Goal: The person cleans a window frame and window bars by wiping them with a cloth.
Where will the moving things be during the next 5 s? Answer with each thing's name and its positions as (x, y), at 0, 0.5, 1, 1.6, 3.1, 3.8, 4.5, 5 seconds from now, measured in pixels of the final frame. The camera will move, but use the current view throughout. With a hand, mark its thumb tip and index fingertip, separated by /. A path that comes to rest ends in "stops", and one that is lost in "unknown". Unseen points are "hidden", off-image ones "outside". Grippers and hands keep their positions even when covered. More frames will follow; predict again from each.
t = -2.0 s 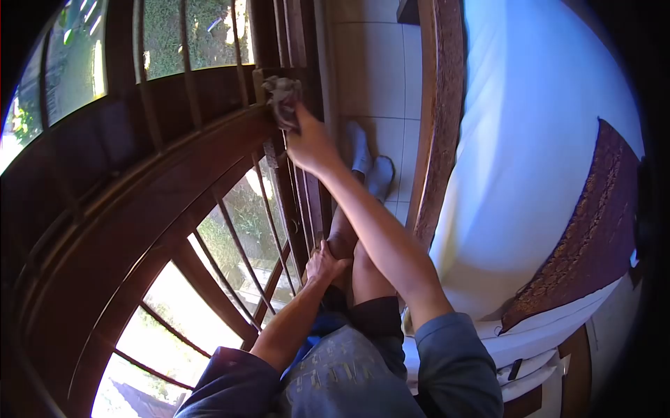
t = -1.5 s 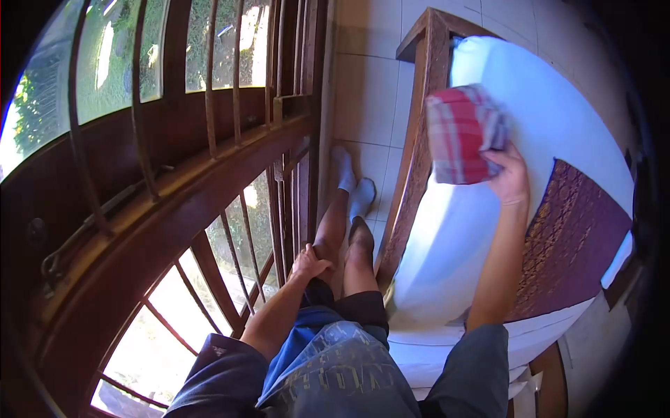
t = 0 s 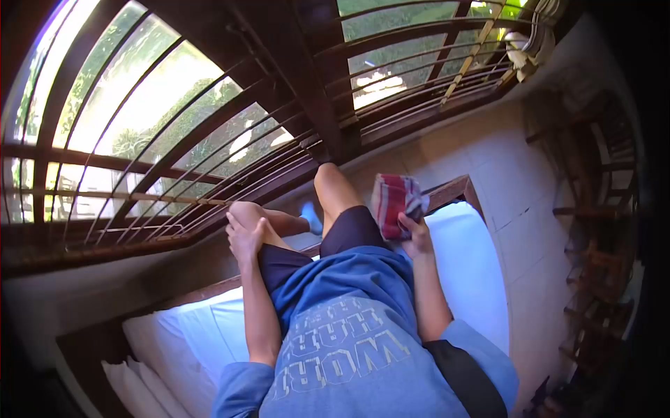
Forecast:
red and grey plaid cloth: (397, 205) (348, 144) (291, 176) (324, 155) (256, 203) (308, 159) (306, 143) (304, 134)
left hand: (262, 220)/(229, 216) (284, 244)/(271, 239) (297, 243)/(291, 237) (327, 245)/(320, 239) (251, 214)/(251, 200) (287, 229)/(280, 216) (314, 235)/(310, 230) (311, 230)/(307, 225)
right hand: (401, 219)/(402, 202) (362, 140)/(357, 128) (299, 157)/(299, 153) (328, 137)/(328, 136) (268, 211)/(267, 187) (321, 156)/(319, 147) (315, 138)/(327, 129) (301, 148)/(316, 122)

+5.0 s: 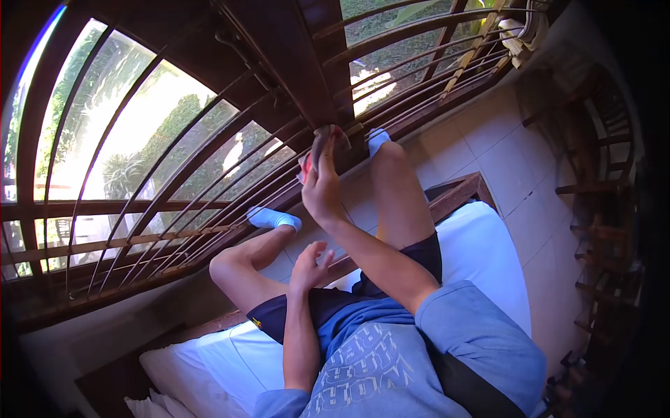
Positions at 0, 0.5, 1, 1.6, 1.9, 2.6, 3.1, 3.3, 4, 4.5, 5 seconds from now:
red and grey plaid cloth: (315, 153) (308, 244) (308, 215) (336, 143) (319, 148) (342, 123) (337, 96) (340, 121) (340, 134) (335, 116) (328, 107)
left hand: (330, 253)/(324, 246) (274, 239)/(273, 229) (256, 227)/(259, 218) (321, 248)/(316, 242) (317, 249)/(312, 243) (322, 248)/(316, 241) stops
right hand: (313, 168)/(327, 139) (304, 235)/(292, 230) (307, 204)/(298, 196) (314, 159)/(335, 137) (310, 155)/(333, 132) (312, 148)/(331, 118) (306, 136)/(318, 102) (313, 149)/(323, 121) (317, 157)/(318, 131) (313, 148)/(304, 122) (306, 142)/(300, 113)

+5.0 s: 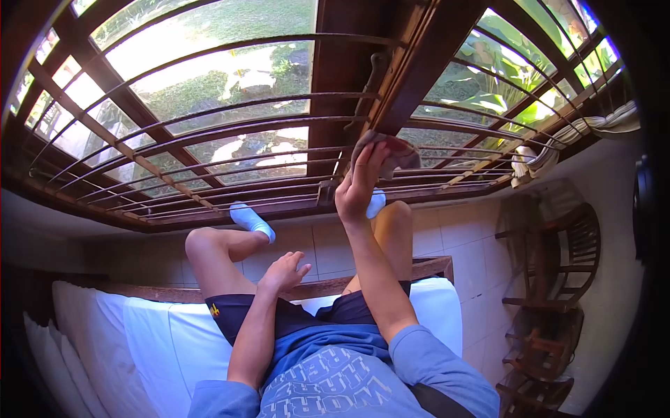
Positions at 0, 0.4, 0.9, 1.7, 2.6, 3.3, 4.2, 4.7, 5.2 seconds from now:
red and grey plaid cloth: (387, 154) (385, 156) (388, 154) (406, 128) (390, 142) (398, 140) (382, 152) (387, 147) (393, 143)
right hand: (353, 169)/(367, 146) (349, 168)/(366, 142) (356, 169)/(370, 144) (367, 149)/(388, 123) (357, 156)/(383, 131) (362, 157)/(380, 132) (346, 165)/(367, 143) unknown

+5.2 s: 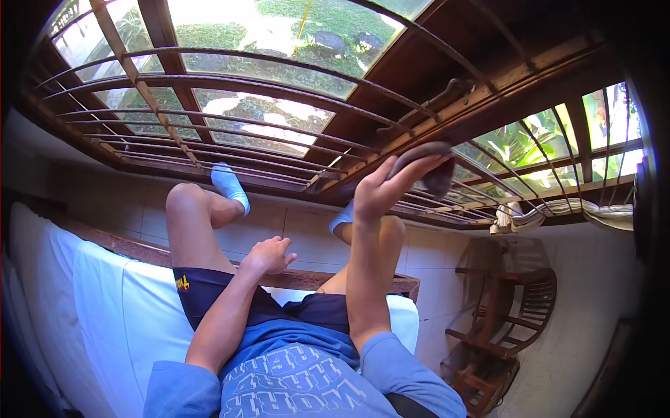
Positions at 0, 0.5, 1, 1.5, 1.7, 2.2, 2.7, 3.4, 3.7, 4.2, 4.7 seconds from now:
red and grey plaid cloth: (431, 166) (435, 162) (459, 164) (468, 161) (441, 162) (447, 155) (461, 151) (478, 150) (504, 151) (512, 146) (526, 142)
right hand: (388, 163)/(428, 155) (390, 164)/(430, 154) (422, 159)/(462, 155) (419, 154)/(465, 150) (409, 156)/(455, 149) (412, 148)/(460, 142) (419, 141)/(469, 134) (427, 139)/(480, 133) (452, 135)/(502, 131) (457, 129)/(510, 124) (479, 126)/(534, 130)

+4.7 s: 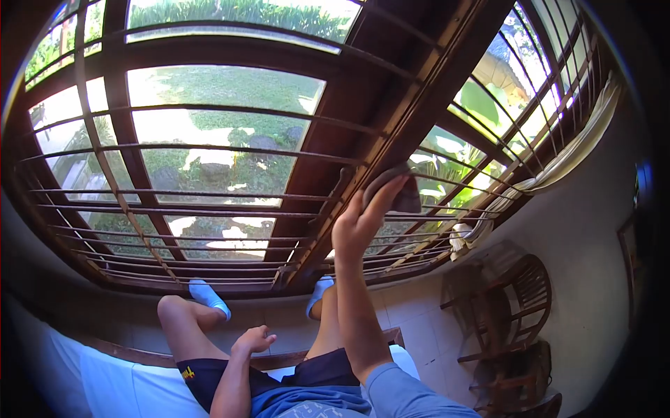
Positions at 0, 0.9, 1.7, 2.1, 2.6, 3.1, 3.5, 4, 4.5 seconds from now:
red and grey plaid cloth: (398, 189) (412, 180) (406, 176) (397, 178) (406, 168) (417, 145) (416, 152) (393, 184) (340, 248)
right hand: (362, 196)/(399, 178) (372, 186)/(410, 167) (371, 182)/(409, 159) (360, 188)/(395, 164) (365, 178)/(400, 152) (379, 160)/(409, 129) (385, 162)/(413, 131) (359, 201)/(379, 173) (318, 264)/(326, 242)

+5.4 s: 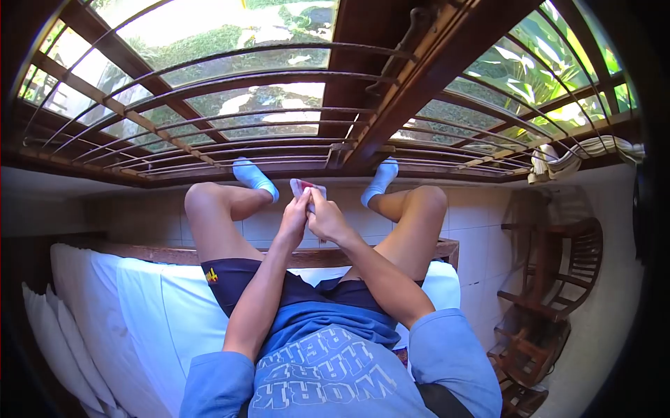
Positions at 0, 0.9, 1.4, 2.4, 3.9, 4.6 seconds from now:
red and grey plaid cloth: (308, 192) (332, 171) (326, 178) (339, 191) (343, 156) (343, 172)
left hand: (305, 193)/(313, 194) (338, 174)/(333, 164) (334, 181)/(325, 177) (339, 196)/(337, 194) (352, 169)/(350, 158) (346, 163)/(351, 163)
right hand: (308, 214)/(307, 194) (362, 138)/(378, 130) (360, 133)/(378, 129) (362, 137)/(393, 129) (358, 137)/(390, 134) (364, 140)/(400, 136)

